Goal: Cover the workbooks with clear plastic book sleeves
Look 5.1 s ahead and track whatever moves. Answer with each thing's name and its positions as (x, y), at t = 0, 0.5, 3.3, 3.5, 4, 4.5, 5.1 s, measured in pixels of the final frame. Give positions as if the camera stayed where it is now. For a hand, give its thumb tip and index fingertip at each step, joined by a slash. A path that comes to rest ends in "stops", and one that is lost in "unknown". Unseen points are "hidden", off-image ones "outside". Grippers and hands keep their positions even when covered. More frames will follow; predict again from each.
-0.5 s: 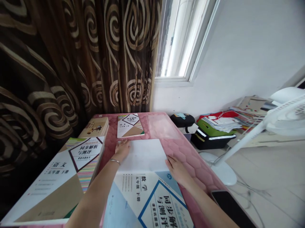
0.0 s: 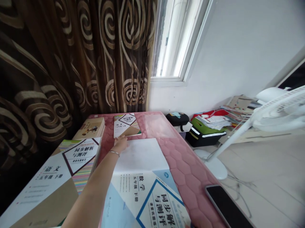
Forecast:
blue and white math workbook: (142, 177) (145, 179) (158, 176) (158, 175) (145, 179) stops
clear plastic book sleeve: (139, 155) (136, 156) (158, 174) (158, 174) (145, 178) stops
left hand: (129, 145)/(127, 140) (122, 146)/(122, 144) (166, 167)/(159, 156) (149, 165)/(147, 155) (124, 170)/(127, 157) (129, 168)/(132, 157) (136, 152)/(133, 145)

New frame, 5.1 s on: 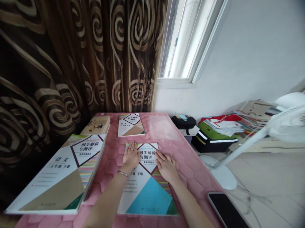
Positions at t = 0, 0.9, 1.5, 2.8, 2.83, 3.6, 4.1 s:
left hand: (138, 151)/(136, 144) (130, 193)/(130, 176) (129, 192)/(130, 175) (134, 190)/(133, 174) (133, 191)/(133, 175) (136, 152)/(135, 144) (136, 188)/(136, 172)
right hand: (157, 160)/(154, 153) (157, 159)/(154, 152) (146, 183)/(150, 169) (139, 155)/(141, 148) (142, 154)/(144, 147) (149, 152)/(151, 145) (149, 152)/(151, 145)

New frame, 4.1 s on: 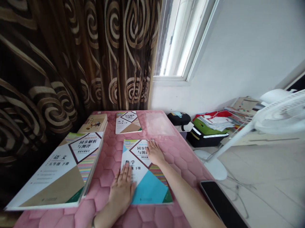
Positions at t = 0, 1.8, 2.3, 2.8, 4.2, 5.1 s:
blue and white math workbook: (143, 172) (145, 168) (138, 157) (144, 171) (145, 175) (141, 176)
clear plastic book sleeve: (143, 170) (144, 167) (138, 155) (141, 154) (139, 148) (135, 146)
translucent adhesive backing strip: hidden hidden hidden hidden (133, 167) (131, 126)
left hand: (134, 181)/(134, 167) (129, 181)/(128, 166) (109, 174)/(107, 163) (109, 171)/(111, 166) (113, 152)/(115, 147) (118, 157)/(120, 152)
right hand: (147, 147)/(148, 141) (153, 159)/(153, 160) (155, 167)/(146, 161) (157, 190)/(149, 182) (152, 168)/(154, 171) (139, 122)/(138, 122)

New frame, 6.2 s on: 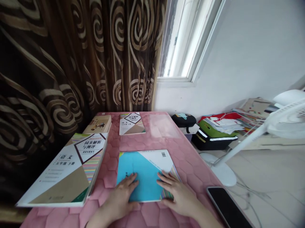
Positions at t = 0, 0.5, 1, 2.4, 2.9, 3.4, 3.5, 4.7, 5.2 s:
clear plastic book sleeve: (143, 146) (143, 146) (143, 146) (140, 133) (138, 139) (142, 142) (142, 142) stops
left hand: (136, 204)/(141, 182) (132, 199)/(138, 186) (123, 163)/(123, 162) (123, 133)/(122, 136) (126, 147)/(122, 143) (127, 151)/(124, 144) (127, 151)/(124, 144) (126, 151)/(121, 149) (126, 152)/(121, 149)
right hand: (165, 201)/(155, 182) (162, 197)/(156, 186) (163, 165)/(165, 171) (137, 159)/(134, 148) (134, 163)/(132, 154) (133, 165)/(130, 156) (133, 165)/(130, 156) unknown

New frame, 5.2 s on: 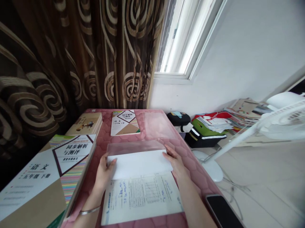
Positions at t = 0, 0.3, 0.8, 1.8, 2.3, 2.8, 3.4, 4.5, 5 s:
left hand: (116, 159)/(111, 154) (115, 159)/(110, 151) (115, 159)/(109, 148) (114, 159)/(107, 147) (114, 159)/(108, 148) (113, 159)/(107, 149) (113, 159)/(108, 153) (110, 163)/(106, 159) (110, 162)/(106, 160)
right hand: (163, 153)/(164, 144) (163, 153)/(164, 144) (164, 151)/(165, 142) (165, 150)/(166, 145) (165, 150)/(166, 144) (165, 149)/(167, 152) (162, 150)/(163, 156) (160, 151)/(162, 157) (163, 151)/(164, 158)

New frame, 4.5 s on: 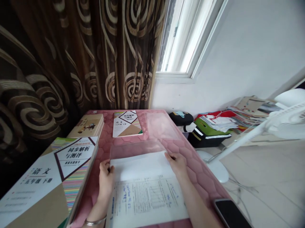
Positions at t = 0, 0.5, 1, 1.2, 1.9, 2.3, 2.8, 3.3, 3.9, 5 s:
left hand: (113, 166)/(108, 162) (113, 165)/(108, 163) (112, 163)/(108, 163) (111, 163)/(107, 166) (112, 164)/(110, 172) stops

